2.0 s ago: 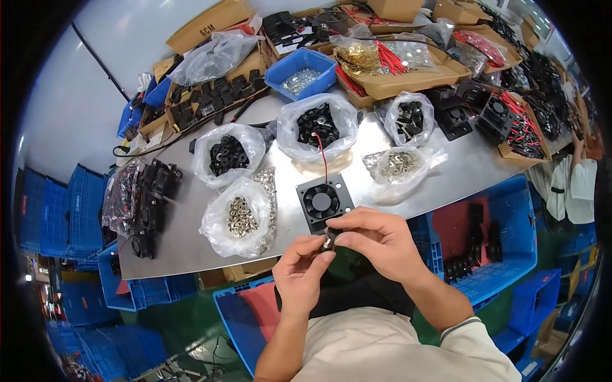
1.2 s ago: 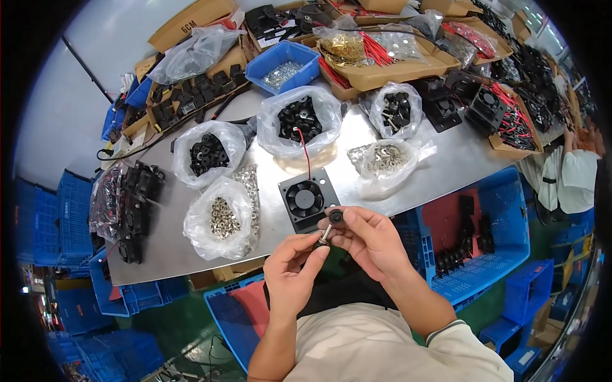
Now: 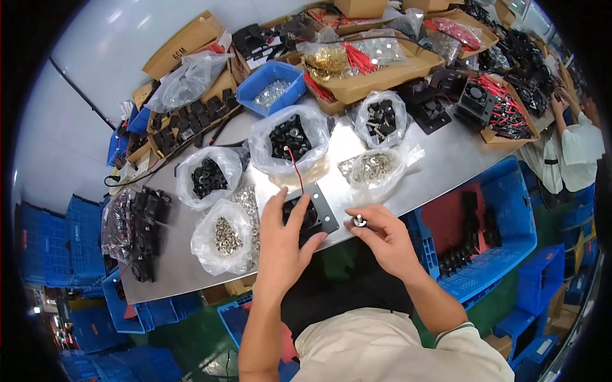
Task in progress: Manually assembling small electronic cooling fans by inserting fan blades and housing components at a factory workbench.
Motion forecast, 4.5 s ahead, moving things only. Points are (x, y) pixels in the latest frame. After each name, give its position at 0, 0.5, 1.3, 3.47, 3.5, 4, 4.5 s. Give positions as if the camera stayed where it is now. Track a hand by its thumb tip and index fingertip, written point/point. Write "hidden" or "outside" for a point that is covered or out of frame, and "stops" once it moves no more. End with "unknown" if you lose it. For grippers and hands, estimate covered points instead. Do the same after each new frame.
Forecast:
metal bolt with black knob head: (359, 221) hidden hidden (326, 216) stops
left hand: (318, 235)/(307, 202) (307, 236)/(291, 199) (310, 237)/(306, 203) (311, 233)/(300, 198) stops
right hand: (357, 228)/(350, 208) (334, 228)/(331, 212) (310, 271)/(302, 264) (330, 207)/(333, 203) (332, 207)/(333, 201) (332, 235)/(326, 223) (327, 214)/(323, 204)

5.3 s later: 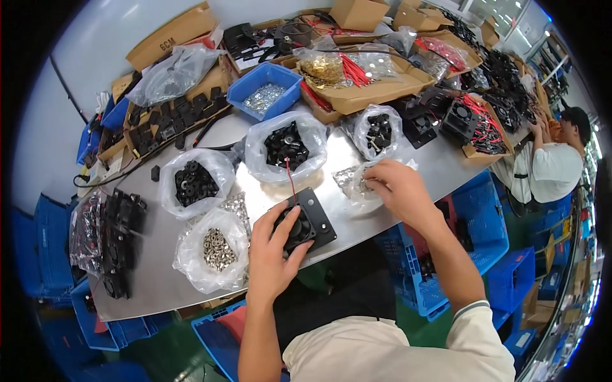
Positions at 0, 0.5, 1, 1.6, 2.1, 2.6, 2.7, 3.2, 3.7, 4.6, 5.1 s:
small metal washer: hidden hidden (367, 179) (320, 221) (322, 226) (322, 226) (322, 226) (322, 226) (322, 226) hidden hidden
small metal nut: hidden hidden hidden hidden hidden hidden hidden (311, 208) (315, 215) (320, 224) (323, 225)
right hand: (369, 182)/(366, 176) (370, 186)/(368, 181) (378, 179)/(374, 172) (327, 218)/(325, 214) (234, 254)/(232, 248) (226, 258)/(226, 253) (226, 258)/(225, 251) (320, 214)/(310, 208) (309, 254)/(301, 247) (329, 226)/(326, 218) (330, 225)/(325, 214)

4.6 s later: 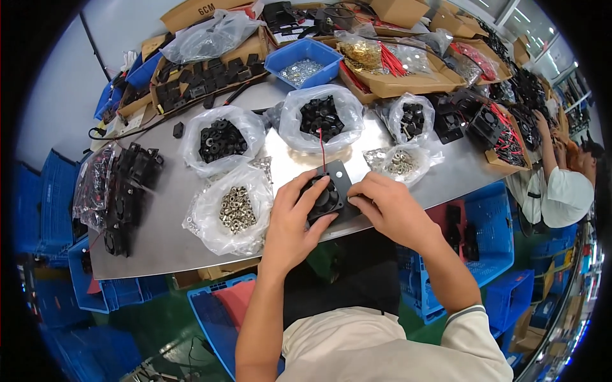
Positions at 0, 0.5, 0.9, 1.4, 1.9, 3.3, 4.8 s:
black cooling fan on mounting plate: (329, 194) (330, 194) (326, 185) (326, 195) (327, 193) (325, 194) (239, 181)
left hand: (329, 217)/(326, 179) (330, 217)/(328, 179) (327, 219)/(331, 188) (330, 220)/(334, 186) (330, 218)/(334, 185) (330, 218)/(335, 184) (227, 211)/(228, 165)
right hand: (356, 203)/(354, 194) (358, 203)/(354, 191) (332, 209)/(320, 201) (358, 206)/(353, 195) (360, 200)/(354, 191) (356, 213)/(351, 192) (380, 198)/(375, 189)

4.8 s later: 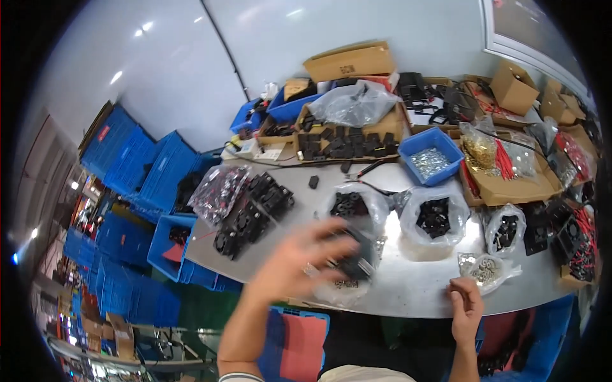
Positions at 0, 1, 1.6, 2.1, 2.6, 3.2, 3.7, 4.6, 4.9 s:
black cooling fan on mounting plate: (352, 254) (274, 210) stops
black cooling fan on mounting plate: (568, 243) (568, 243) (568, 243) (568, 243) (568, 243) (568, 243) (568, 243) (579, 223) (559, 241)
left hand: (334, 271)/(347, 240) (474, 353)/(489, 350) (431, 368)/(438, 364) (411, 353)/(417, 346) (445, 362)/(458, 347) (462, 369)/(468, 379) (444, 370)/(452, 359) (508, 371)/outside outside/(500, 350)

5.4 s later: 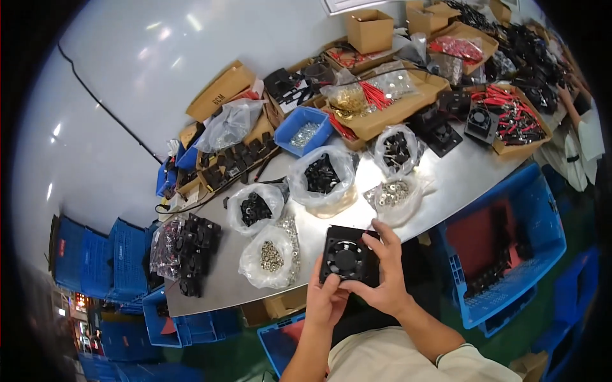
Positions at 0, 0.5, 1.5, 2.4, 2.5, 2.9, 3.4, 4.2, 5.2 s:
black cooling fan on mounting plate: (349, 258) (326, 252) (332, 240) stops
metal bolt with black knob head: hidden hidden hidden (343, 244) (345, 249) (337, 272) (343, 273) (341, 271) (333, 269)
left hand: (338, 275)/(334, 249) (311, 273)/(314, 247) (337, 247)/(322, 237) (354, 264)/(341, 239) (355, 262)/(344, 237) (340, 278)/(336, 263) (340, 278)/(336, 265) (336, 277)/(334, 265) (322, 273)/(321, 264)
right hand: (345, 282)/(363, 238) (344, 279)/(354, 240) (396, 156)/(394, 151) (343, 253)/(340, 244) (347, 256)/(343, 247) (350, 276)/(343, 267) (351, 277)/(348, 266) (346, 277)/(343, 267) (337, 259)/(335, 250)

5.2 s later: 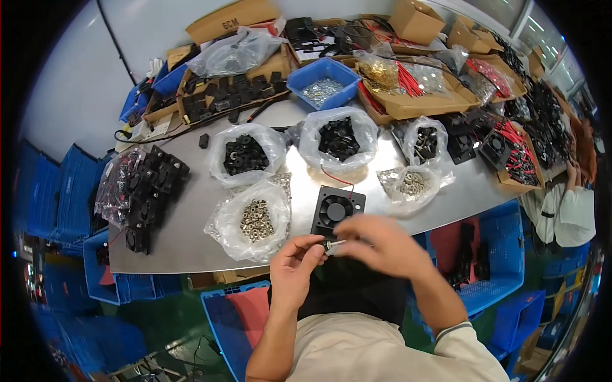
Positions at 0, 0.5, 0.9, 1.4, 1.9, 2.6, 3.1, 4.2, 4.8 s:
metal bolt with black knob head: (331, 246) (308, 249) (315, 236) (319, 244) (345, 251) (346, 263) (348, 257) (430, 94) (356, 246)
black plastic bushing: hidden hidden (325, 225) (334, 234) (352, 248) (355, 264) (356, 254) (435, 93) (364, 244)
left hand: (317, 249)/(317, 238) (301, 254)/(299, 243) (304, 243)/(301, 230) (309, 251)/(307, 238) (331, 255)/(333, 246) (329, 264)/(332, 252) (334, 262)/(332, 250) (423, 278)/(444, 284) (345, 254)/(342, 228)
right hand: (344, 237)/(342, 226) (340, 149)/(341, 140) (330, 234)/(321, 217) (339, 245)/(329, 227) (351, 260)/(354, 235) (351, 271)/(355, 250) (354, 267)/(353, 245) (434, 104)/(429, 81) (365, 256)/(363, 235)

